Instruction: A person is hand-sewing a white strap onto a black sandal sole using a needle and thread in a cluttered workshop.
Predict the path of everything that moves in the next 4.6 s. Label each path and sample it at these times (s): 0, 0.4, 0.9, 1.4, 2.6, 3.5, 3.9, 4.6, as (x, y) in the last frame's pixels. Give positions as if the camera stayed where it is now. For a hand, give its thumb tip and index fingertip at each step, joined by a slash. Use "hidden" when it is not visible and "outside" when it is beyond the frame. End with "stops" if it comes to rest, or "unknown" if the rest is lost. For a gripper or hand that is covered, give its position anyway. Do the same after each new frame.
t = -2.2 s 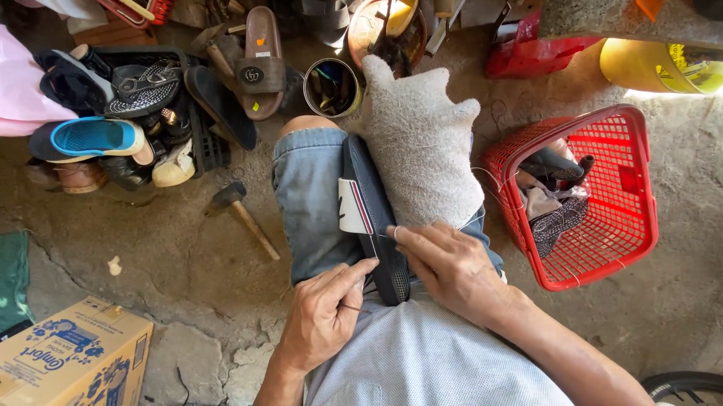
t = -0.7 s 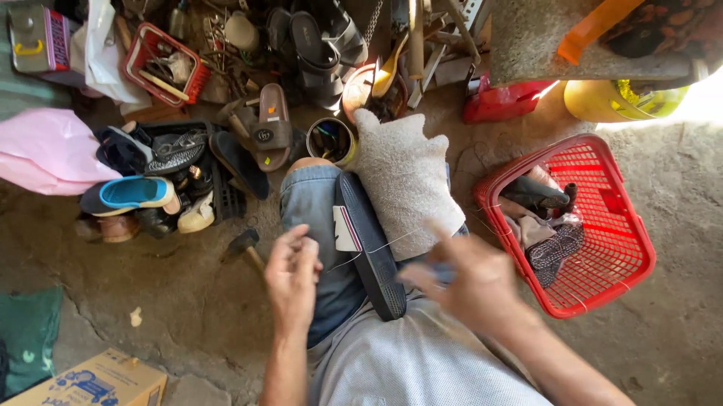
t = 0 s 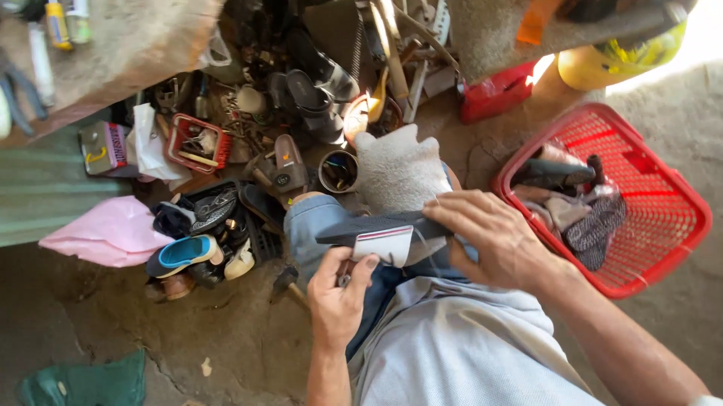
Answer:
black sandal with white strap: (386, 236) (401, 232) (400, 227) (395, 224) (388, 232) (400, 228) (402, 224) (398, 230)
lighter with orange tip: (78, 20) (78, 20) (78, 20) (78, 20) (124, 3) (382, 253) (376, 259) (385, 265)
sewing awl needle: (343, 276) (359, 276) (356, 270) (354, 263) hidden hidden hidden hidden
white thread: (423, 239) (423, 239) (423, 239) (423, 239) (423, 239) (423, 239) (399, 207) (394, 217)
left hand: (373, 262)/(365, 258) (392, 261)/(376, 264) (388, 256)/(375, 258) (384, 250)/(379, 250) (130, 35)/(107, 12) (394, 267)/(399, 251) (368, 260)/(391, 261) (373, 262)/(393, 271)
right hand: (457, 243)/(428, 209) (464, 237)/(442, 203) (459, 236)/(442, 196) (433, 229)/(421, 217) (417, 228)/(414, 223) (418, 253)/(411, 239) (419, 267)/(411, 257) (404, 289)/(396, 277)

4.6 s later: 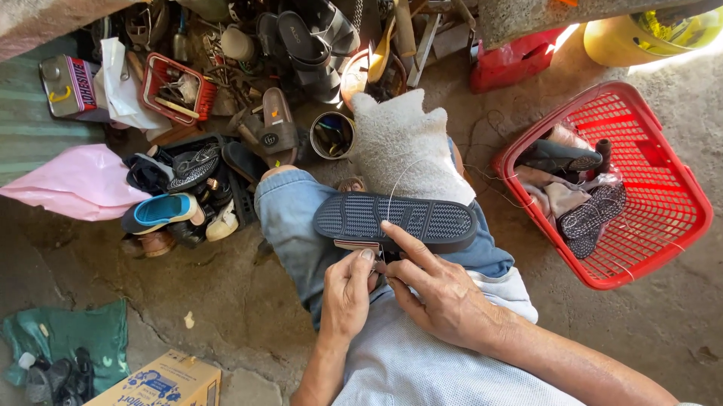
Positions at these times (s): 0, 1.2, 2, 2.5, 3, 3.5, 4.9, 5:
black sandal with white strap: (393, 223) (395, 220) (379, 204) (384, 205) stops
lighter with orange tip: (376, 266) (322, 266) (330, 208) (336, 211) stops
white thread: (390, 205) (402, 199) hidden hidden (435, 227) (408, 230) stops
left hand: (366, 255)/(386, 264) (353, 257)/(326, 245) (360, 212)/(342, 190) (378, 216)/(359, 183) stops
right hand: (397, 286)/(389, 274) (427, 254)/(422, 247) (430, 219)/(413, 202) (426, 240)/(417, 235) (454, 238)/(457, 259) (418, 241)/(406, 220) (419, 231)/(407, 223) (420, 231)/(407, 223)

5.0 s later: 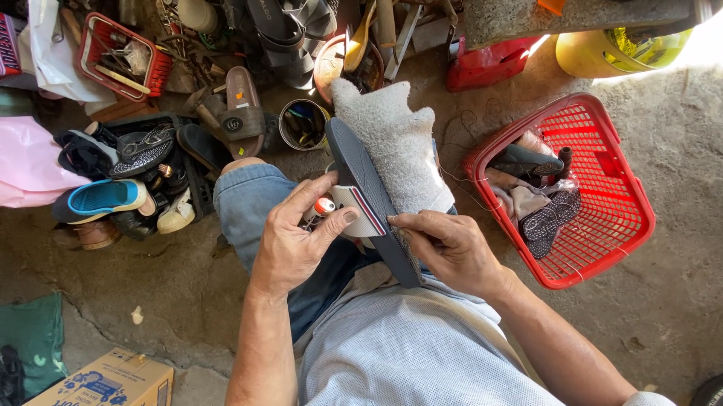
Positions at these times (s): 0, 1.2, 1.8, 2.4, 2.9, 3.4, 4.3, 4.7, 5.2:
black sandal with white strap: (371, 203) (407, 189) (391, 161) (384, 180) (380, 175) (380, 170) (387, 178) (386, 183) (380, 188)
lighter with orange tip: (321, 209) (341, 256) (326, 246) (301, 210) (344, 214) (356, 208) (283, 224) (295, 250) (278, 249)
white thread: (392, 227) hidden (393, 198) (378, 198) (366, 198) (365, 194) (389, 204) hidden hidden
left hand: (357, 214)/(344, 176) (351, 247)/(341, 221) (339, 229)/(323, 203) (323, 198)/(302, 168) (336, 185)/(366, 211) (351, 182)/(368, 222) (317, 204)/(273, 174) (336, 240)/(320, 224) (319, 242)/(304, 216)
right hand: (404, 231)/(392, 222) (408, 237)/(407, 224) (421, 231)/(425, 196) (379, 226)/(373, 221) (378, 219)/(372, 214) (378, 216)/(371, 212) (404, 210)/(399, 210) (400, 193)/(437, 131) (485, 177)/(478, 128)

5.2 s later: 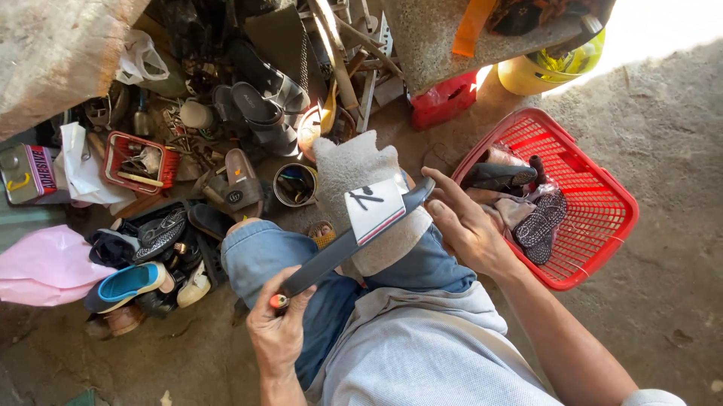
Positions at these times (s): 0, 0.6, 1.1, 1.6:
black sandal with white strap: (357, 235) (348, 249) (353, 272) (348, 278)
lighter with orange tip: (278, 303) (252, 334) (242, 340) (241, 351)
left hand: (314, 293)/(298, 271) (281, 335)/(253, 290) (277, 319)/(261, 296) (277, 323)/(257, 302)
right hand: (438, 208)/(428, 172) (441, 223)/(422, 168) (423, 252)/(403, 227) (413, 257)/(389, 232)

